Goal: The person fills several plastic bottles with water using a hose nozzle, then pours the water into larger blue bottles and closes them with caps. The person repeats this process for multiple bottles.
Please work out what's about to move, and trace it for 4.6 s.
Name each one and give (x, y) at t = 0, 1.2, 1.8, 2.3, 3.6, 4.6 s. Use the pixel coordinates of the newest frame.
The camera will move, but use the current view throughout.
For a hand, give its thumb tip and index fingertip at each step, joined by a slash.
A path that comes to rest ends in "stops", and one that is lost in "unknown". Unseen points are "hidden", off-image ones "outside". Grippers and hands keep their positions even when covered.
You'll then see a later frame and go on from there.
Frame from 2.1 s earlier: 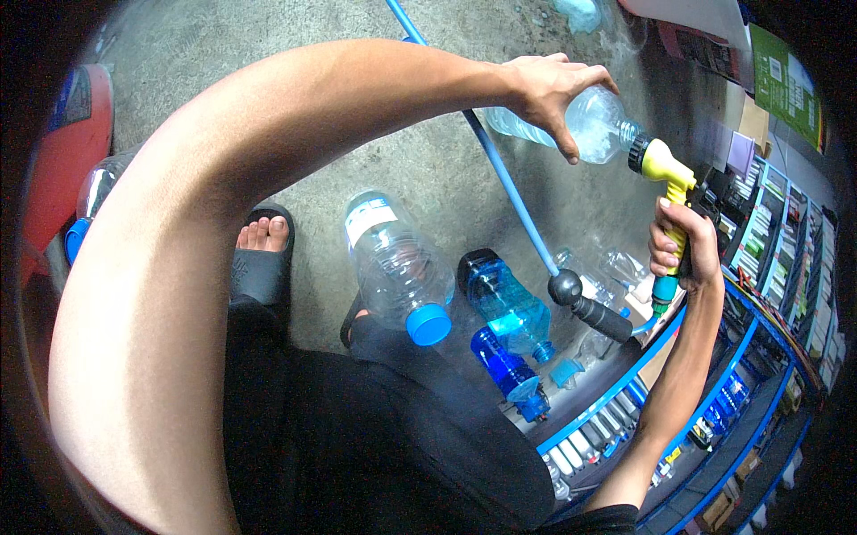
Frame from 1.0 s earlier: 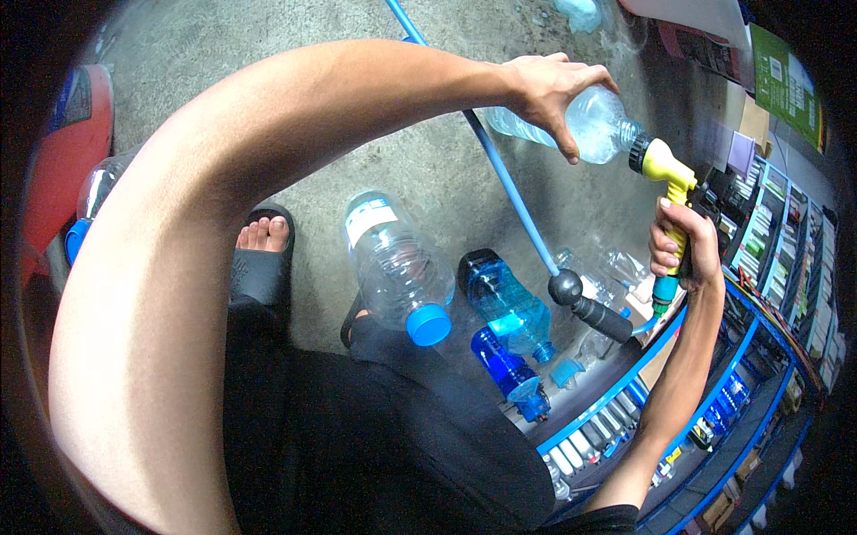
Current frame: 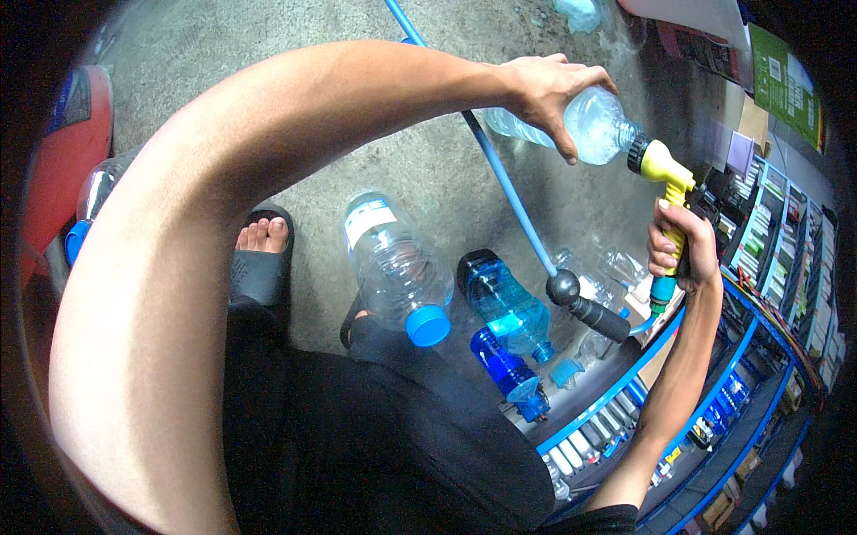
yellow spray nozzle on blue hose: (675, 194) (667, 204) (675, 221) (607, 206) (553, 219) (553, 219)
large ribbed bottle of dark blue liquid: (506, 302) (506, 302) (506, 302) (506, 302) (512, 292) (593, 244)
left hand: (567, 155)/(607, 91) (565, 156)/(608, 93) (565, 155)/(608, 93) (563, 144)/(609, 72) (546, 143)/(599, 80) (552, 146)/(606, 88)
right hand: (661, 198)/(669, 228) (703, 186)/(645, 226) (703, 216)/(653, 241) (615, 196)/(601, 185) (487, 301)/(551, 296) (594, 235)/(632, 178)

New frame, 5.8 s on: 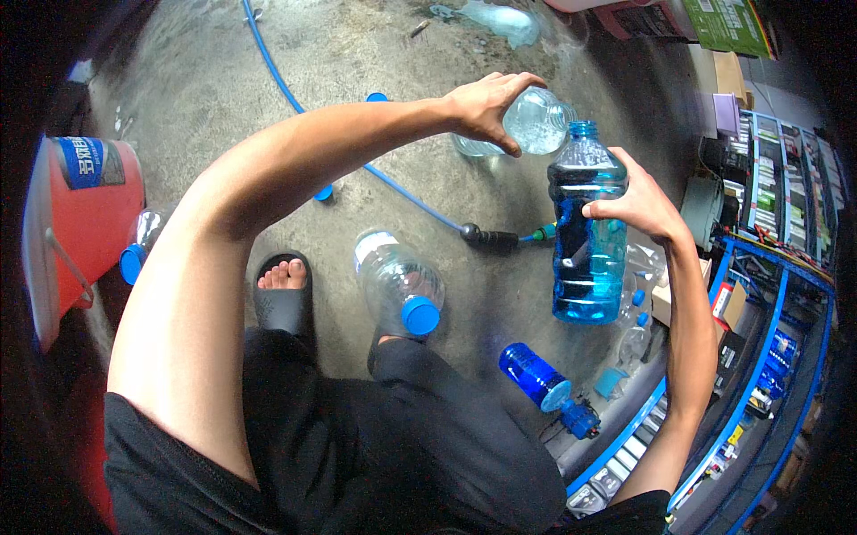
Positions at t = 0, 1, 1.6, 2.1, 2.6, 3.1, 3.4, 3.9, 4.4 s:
large ribbed bottle of dark blue liquid: (587, 227) (592, 228) (576, 209) (569, 263) (547, 272) (557, 278) (555, 297) (538, 304) (516, 324)
blue bottle cap: (323, 193) (323, 193) (323, 193) (332, 196) (571, 208) (534, 206) (404, 167) (546, 111) (565, 113)
left hand: (515, 150)/(542, 86) (513, 151)/(545, 85) (425, 111)/(430, 84) (316, 195)/(337, 177) (525, 223)/(550, 169) (493, 231)/(516, 180) (388, 181)/(404, 154) (516, 132)/(525, 89) (535, 126)/(555, 92)
right hand: (585, 213)/(597, 156) (589, 212)/(597, 157) (579, 205)/(606, 142) (546, 278)/(611, 232) (497, 293)/(552, 241) (504, 295)/(559, 245) (507, 310)/(569, 278) (498, 318)/(558, 303) (475, 333)/(531, 336)

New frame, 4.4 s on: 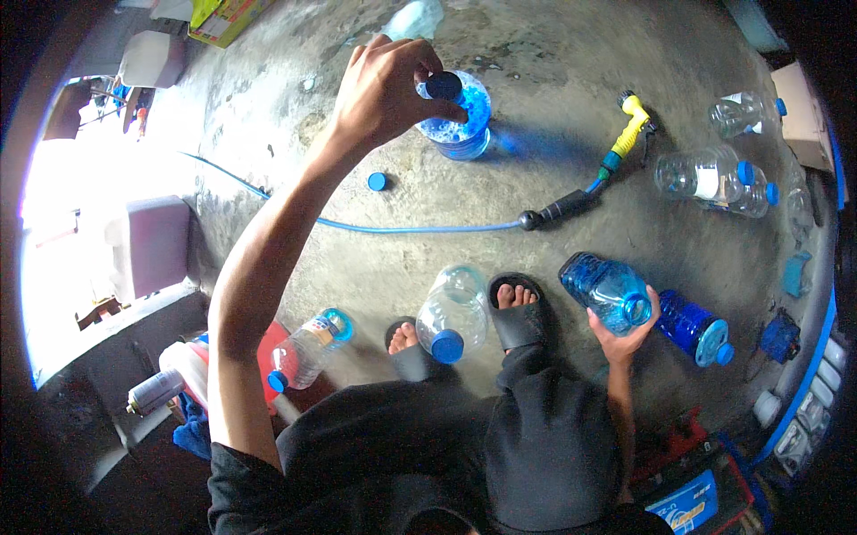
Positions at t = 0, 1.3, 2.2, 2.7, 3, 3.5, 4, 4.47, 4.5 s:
clear plastic bottle with blue label: (458, 120) (457, 120) (563, 163) (686, 287) (689, 266) (693, 280) stops
blue bottle cap: (443, 86) (441, 94) hidden hidden hidden (729, 302) stops
clear plastic bottle with white label: (700, 174) (700, 174) (700, 174) (700, 174) (700, 174) (700, 174) (700, 125) (448, 153) (446, 157)
blue bottle cap: (745, 173) (745, 173) (745, 173) (745, 173) (745, 173) (745, 173) (743, 101) (458, 103) (455, 108)
left hand: (452, 112)/(433, 72) (437, 106)/(468, 79) (570, 148)/(632, 143) (691, 287)/(716, 295) (705, 309)/(721, 309) (646, 240)/(649, 220) (507, 84)/(502, 33) (473, 134)/(462, 64) (470, 136)/(459, 68)
right hand: (590, 311)/(649, 288) (580, 313)/(639, 300) (559, 374)/(600, 358) (573, 371)/(611, 360) (579, 370)/(610, 358) (747, 240)/(763, 216) (727, 111)/(726, 87) (466, 119)/(455, 84) (469, 119)/(457, 82)

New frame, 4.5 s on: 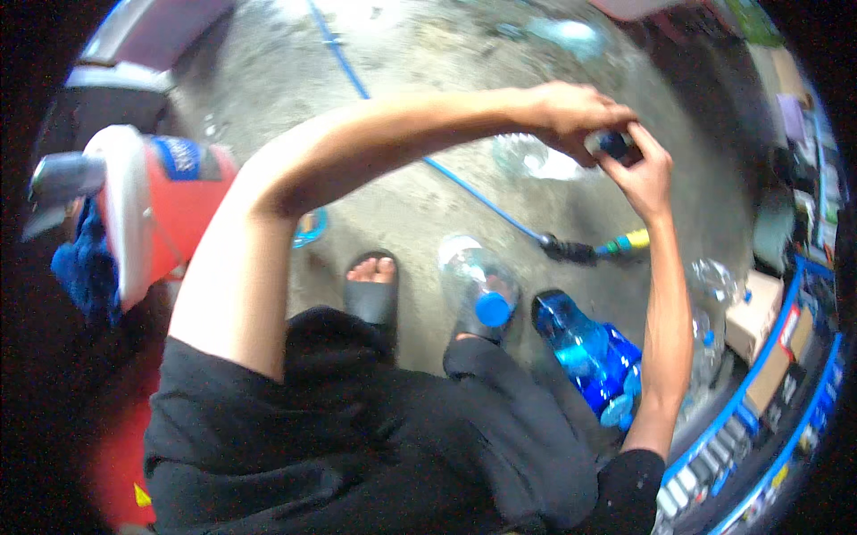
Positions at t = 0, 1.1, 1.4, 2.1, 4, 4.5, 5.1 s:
yellow spray nozzle on blue hose: (635, 239) (635, 239) (635, 239) (635, 239) (667, 195) (664, 192) (665, 188)
clear plastic bottle with white label: (552, 156) (581, 151) (573, 155) (584, 133) (595, 147) stops
blue bottle cap: (612, 143) hidden hidden (595, 96) (497, 172) stops
left hand: (595, 165)/(636, 126) (598, 129)/(579, 122) (611, 129)/(609, 104) (577, 116)/(594, 95) (600, 174)/(614, 116) stops
right hand: (603, 154)/(615, 125) (543, 156)/(601, 117) (545, 144)/(602, 113) (551, 142)/(617, 107) (662, 213)/(653, 206) (659, 206)/(658, 214) (658, 205)/(662, 212)

